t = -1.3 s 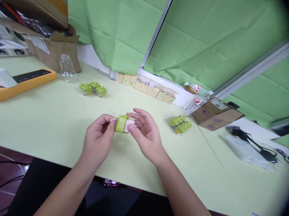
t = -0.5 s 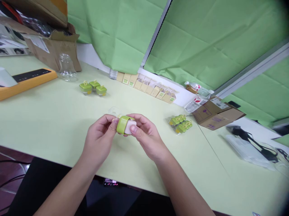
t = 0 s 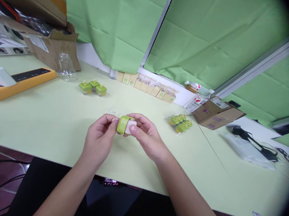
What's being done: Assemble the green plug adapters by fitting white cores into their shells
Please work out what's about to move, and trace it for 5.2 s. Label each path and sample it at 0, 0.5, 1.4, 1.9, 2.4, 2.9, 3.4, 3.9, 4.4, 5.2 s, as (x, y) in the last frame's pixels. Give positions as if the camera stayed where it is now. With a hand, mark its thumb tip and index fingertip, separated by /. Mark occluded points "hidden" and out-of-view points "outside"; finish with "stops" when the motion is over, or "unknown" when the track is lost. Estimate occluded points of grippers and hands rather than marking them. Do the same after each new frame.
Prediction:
green plug shell: (122, 125) (123, 126) (121, 125) (119, 124) (120, 123) (121, 125) (119, 124) (129, 129) (139, 118) (130, 123)
white plug core: (130, 127) (131, 128) (129, 128) (127, 127) (127, 127) (129, 129) (127, 127) (131, 136) (139, 124) hidden
clear plastic case: (115, 112) (115, 112) (115, 112) (115, 112) (115, 112) (115, 112) (115, 112) (115, 112) (115, 112) (129, 134)
left hand: (120, 119)/(120, 125) (122, 120)/(123, 125) (122, 120)/(124, 121) (121, 119)/(124, 120) (122, 120)/(124, 121) (124, 121)/(125, 123) (121, 121)/(125, 120) (124, 125)/(123, 130) (120, 126)/(117, 113) (125, 138)/(127, 125)
right hand: (130, 127)/(127, 118) (132, 127)/(127, 120) (135, 125)/(127, 122) (136, 123)/(126, 122) (137, 121)/(126, 122) (134, 126)/(126, 123) (136, 121)/(128, 122) (127, 132)/(126, 123) (139, 116)/(140, 116) (133, 121)/(132, 122)

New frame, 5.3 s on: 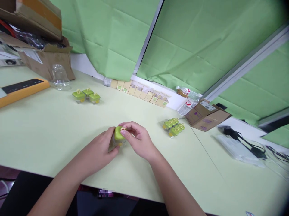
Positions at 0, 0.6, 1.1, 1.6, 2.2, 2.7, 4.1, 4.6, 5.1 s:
green plug shell: (119, 133) (118, 136) (119, 136) (118, 138) (132, 133) (185, 141) (188, 133) stops
clear plastic case: (117, 142) (115, 144) (115, 144) (115, 144) (131, 140) (185, 145) (186, 136) stops
green plug shell: (95, 97) (95, 97) (95, 97) (95, 97) (95, 97) (95, 97) hidden (109, 102) (123, 110)
clear plastic case: (95, 102) (95, 102) (95, 102) (95, 102) (95, 102) (95, 102) hidden hidden (122, 114)
left hand: (118, 145)/(120, 134) (118, 145)/(120, 136) (118, 145)/(120, 137) (116, 146)/(119, 138) (118, 144)/(119, 130) (118, 145)/(121, 136) (104, 98)/(107, 97) (109, 99)/(112, 98) (127, 118)/(128, 108)
right hand: (122, 130)/(121, 130) (121, 133)/(119, 134) (123, 134)/(120, 134) (121, 136)/(118, 137) (136, 131)/(134, 135) (190, 139)/(189, 140) unknown

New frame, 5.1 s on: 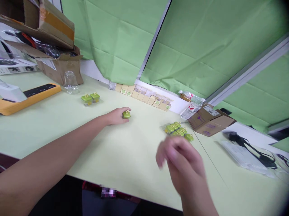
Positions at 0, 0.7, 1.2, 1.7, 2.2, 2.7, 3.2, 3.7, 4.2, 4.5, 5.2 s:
green plug shell: (126, 114) (138, 128) (145, 126) (141, 126) (139, 127) (140, 126) (138, 121) (140, 123) (141, 124) (144, 126) (145, 125)
white plug core: hidden hidden (140, 128) (142, 129) (143, 130) (143, 133) (149, 127) (146, 128) hidden hidden hidden
clear plastic case: (126, 118) (137, 132) (130, 122) (124, 113) stops
left hand: (130, 121)/(132, 112) (139, 138)/(145, 116) (133, 121)/(139, 112) (137, 129)/(149, 126) (138, 130)/(151, 129) (138, 133)/(150, 127) (136, 127)/(143, 120) (140, 128)/(145, 120) (142, 128)/(149, 121) (143, 130)/(151, 123) (141, 126)/(149, 123)
right hand: (158, 137)/(154, 140) (141, 124)/(139, 123) (140, 125)/(143, 123) (141, 125)/(139, 126) (141, 126)/(139, 126) (141, 130)/(140, 127) (143, 126)/(145, 128) (142, 127)/(147, 128) (143, 123)/(142, 123) (143, 124)/(144, 125) (144, 123)/(144, 123)

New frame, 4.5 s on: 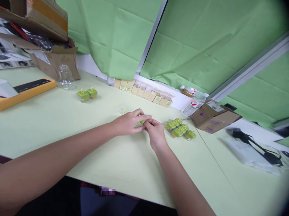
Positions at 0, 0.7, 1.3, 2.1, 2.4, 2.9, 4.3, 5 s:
green plug shell: (143, 122) (144, 121) (144, 120) (141, 116) (140, 116) (141, 117) (143, 120) (147, 117)
left hand: (142, 126)/(151, 119) (141, 123)/(149, 119) (143, 123)/(149, 118) (141, 121)/(145, 114) (140, 122)/(145, 114) (140, 122)/(146, 115) (140, 123)/(150, 117) (143, 117)/(147, 113)
right hand: (143, 120)/(143, 121) (144, 119)/(144, 119) (146, 119)/(144, 121) (151, 118)/(148, 116) (146, 118)/(147, 115) (146, 117)/(146, 117) (145, 119)/(142, 118) (147, 117)/(147, 115)

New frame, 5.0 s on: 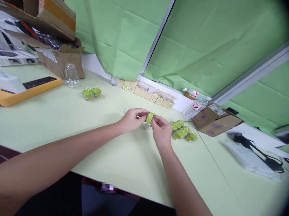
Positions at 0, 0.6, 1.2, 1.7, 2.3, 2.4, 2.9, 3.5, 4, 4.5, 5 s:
green plug shell: (150, 118) (148, 119) (146, 118) (146, 118) (149, 117) (148, 118) (148, 119) (150, 117) (142, 107) (142, 112) (142, 112)
white plug core: (147, 127) (147, 127) (147, 127) (147, 127) hidden hidden hidden hidden (147, 127) (153, 127) (146, 119)
left hand: (146, 118)/(150, 114) (145, 118)/(146, 120) (144, 117)/(145, 118) (142, 119)/(143, 118) (141, 115)/(141, 115) (141, 115)/(141, 116) (144, 114)/(145, 116) (150, 113)/(151, 117) (141, 104)/(141, 108) (141, 108)/(140, 112) (141, 108)/(140, 112)
right hand: (150, 118)/(150, 116) (149, 120)/(147, 119) (147, 120)/(146, 117) (148, 118)/(146, 117) (146, 116)/(149, 113) (145, 117)/(149, 113) (147, 118)/(149, 112) (149, 117)/(150, 112) (144, 126)/(143, 122) (153, 128)/(153, 124) (144, 122)/(147, 116)

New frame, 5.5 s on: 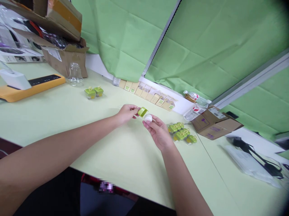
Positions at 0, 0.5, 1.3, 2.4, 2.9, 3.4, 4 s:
right hand: (148, 121)/(149, 116) (145, 123)/(148, 116) (143, 125)/(145, 116) (149, 117)/(152, 115) stops

